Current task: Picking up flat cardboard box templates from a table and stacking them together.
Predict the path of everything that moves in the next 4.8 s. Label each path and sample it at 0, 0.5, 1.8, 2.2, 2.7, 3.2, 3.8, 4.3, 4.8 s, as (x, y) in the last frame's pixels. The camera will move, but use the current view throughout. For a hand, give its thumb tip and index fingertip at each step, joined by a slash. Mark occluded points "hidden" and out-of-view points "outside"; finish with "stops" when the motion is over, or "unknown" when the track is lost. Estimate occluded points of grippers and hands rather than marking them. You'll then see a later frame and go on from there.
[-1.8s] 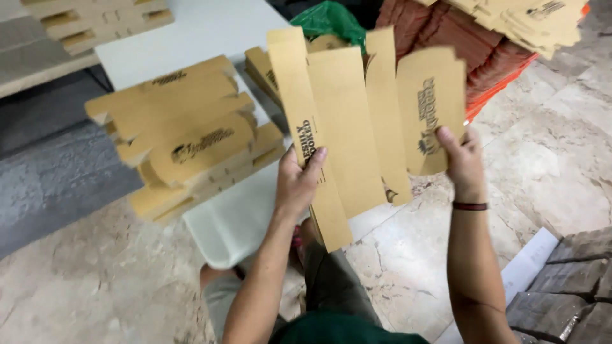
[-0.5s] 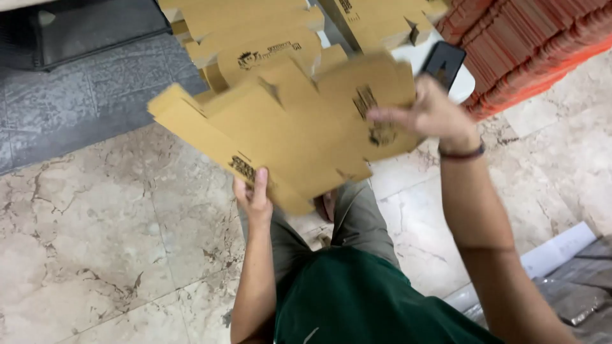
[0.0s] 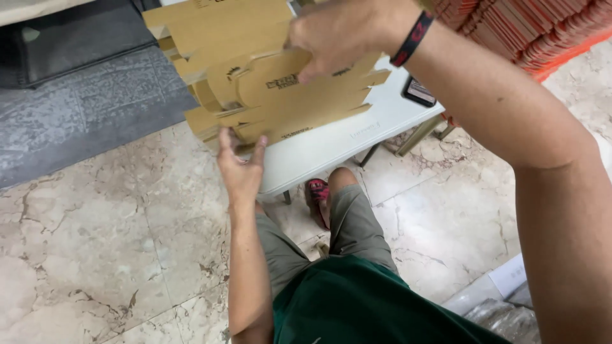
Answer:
thin bundle of brown cardboard box templates: (292, 96) (311, 83) (281, 261) (279, 279) (276, 271) (295, 289) (292, 294) (285, 282) (282, 270)
left hand: (262, 137)/(233, 120) (275, 125)/(254, 122) (222, 271)/(222, 276) (230, 285)/(227, 287) (237, 295)/(234, 282) (221, 251)/(241, 256) (195, 277)/(227, 283) (192, 264)/(219, 276) (182, 262)/(213, 270)
right hand: (302, 81)/(307, 55) (336, 54)/(333, 25) (322, 233)/(326, 236) (316, 245)/(323, 249) (319, 247)/(333, 252) (330, 286)/(356, 281) (328, 279)/(337, 278) (316, 249)/(295, 233) (321, 270)/(322, 264)

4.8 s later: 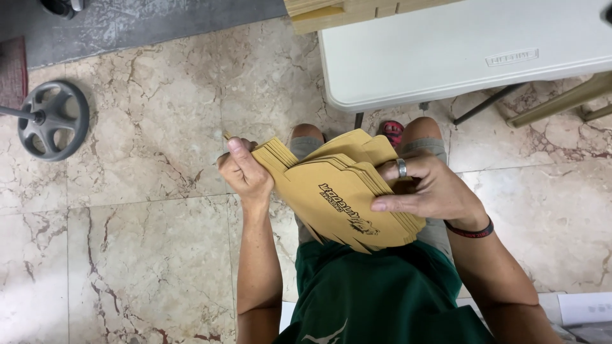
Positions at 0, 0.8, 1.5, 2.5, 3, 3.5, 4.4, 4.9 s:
thin bundle of brown cardboard box templates: (330, 189) (326, 194) (330, 198) (313, 167) hidden hidden outside outside
left hand: (232, 144)/(260, 165) (225, 147)/(261, 165) (342, 127)/(332, 135) (268, 159)/(268, 134) unknown
right hand: (374, 205)/(378, 199) (368, 222)/(357, 191) (392, 186)/(396, 186) outside unknown

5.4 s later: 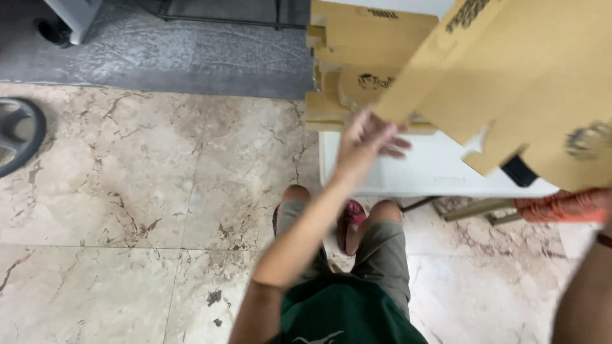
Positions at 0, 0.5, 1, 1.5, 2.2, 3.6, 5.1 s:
thin bundle of brown cardboard box templates: (512, 81) (405, 41) (381, 45) (376, 51) (371, 45) stops
thick bundle of brown cardboard box templates: (504, 53) (504, 53) (504, 53) (504, 53) (504, 53) (504, 53) (499, 67)
left hand: (395, 123)/(385, 97) outside (308, 18)/outside (320, 13)/outside (315, 7)/outside (308, 64)/(309, 56) (494, 111)/(474, 89)
right hand: (611, 138)/(583, 132) (433, 97)/(426, 115) (464, 78)/(461, 78) (436, 32)/(427, 12) unknown

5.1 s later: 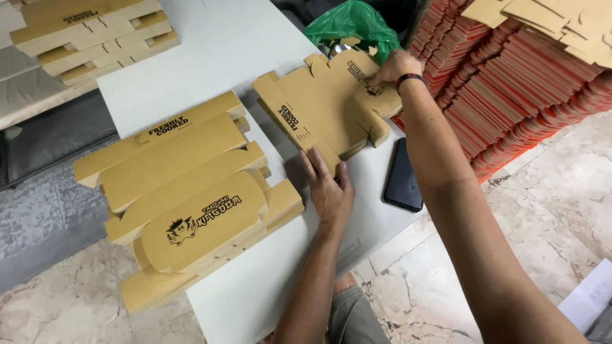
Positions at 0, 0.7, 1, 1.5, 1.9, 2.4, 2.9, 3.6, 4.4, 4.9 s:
thick bundle of brown cardboard box templates: (327, 103) (327, 105) (329, 103) (302, 155) (271, 213) (213, 322) (223, 311) (220, 316) outside outside
left hand: (342, 162)/(312, 149) (344, 162)/(312, 148) (343, 164)/(311, 149) (358, 168)/(324, 147) (257, 305)/(120, 329) outside/(183, 326) (210, 321)/(204, 300) (208, 315)/(187, 322) outside outside

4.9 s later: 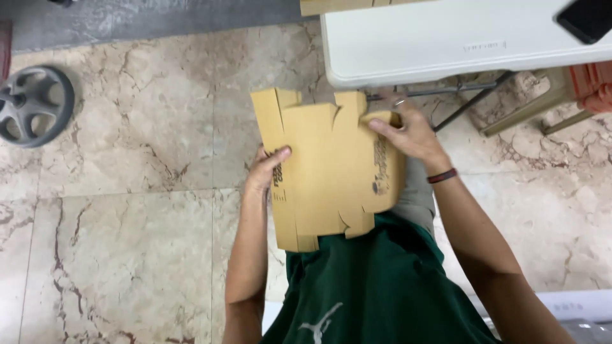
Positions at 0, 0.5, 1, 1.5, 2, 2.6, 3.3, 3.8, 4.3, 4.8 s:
thick bundle of brown cardboard box templates: (327, 170) (327, 178) (330, 171) (323, 174) (322, 177) (329, 174) (330, 178) (317, 187) (289, 191) (323, 172)
left hand: (292, 149)/(290, 137) (282, 173)/(282, 162) (322, 106)/(332, 93) (305, 105)/(314, 125) (290, 115)/(289, 144) (271, 119)/(279, 152) (250, 131)/(266, 166) (268, 134)/(267, 168) (256, 132)/(267, 164) (256, 139)/(267, 166)
right hand: (362, 127)/(373, 105) (352, 129)/(382, 137) (322, 144)/(352, 144) (320, 147)/(349, 147) (316, 159)/(342, 153) (392, 186)/(372, 161) (379, 179)/(360, 166) (387, 152)/(382, 142) unknown

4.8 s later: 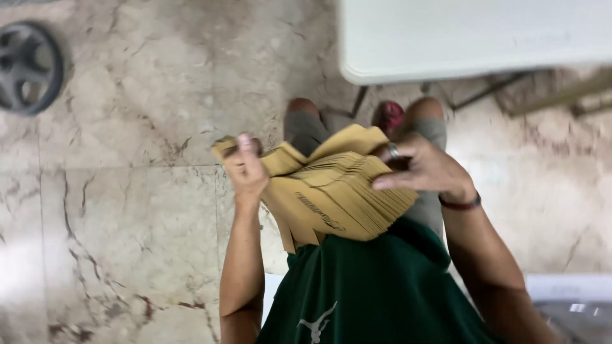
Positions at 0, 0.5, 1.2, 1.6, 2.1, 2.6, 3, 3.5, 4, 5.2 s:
thick bundle of brown cardboard box templates: (320, 189) (333, 188) (333, 190) (334, 189) (337, 187) (335, 189) (337, 188) (338, 189) (337, 185) (335, 183)
left hand: (247, 145)/(260, 173) (238, 144)/(262, 176) (247, 140)/(265, 173) (253, 135)/(270, 168) (251, 139)/(267, 171) (257, 137)/(270, 169) (257, 137)/(271, 170) (258, 138)/(271, 171) (266, 136)/(265, 169) (270, 135)/(267, 167)
right hand: (368, 189)/(372, 176) (383, 197)/(371, 179) (386, 179)/(371, 157) (382, 203)/(373, 173) (385, 201)/(371, 175) (385, 178)/(370, 164) (380, 209)/(368, 172) (384, 198)/(371, 167) (383, 210)/(370, 157) (379, 208)/(363, 156)

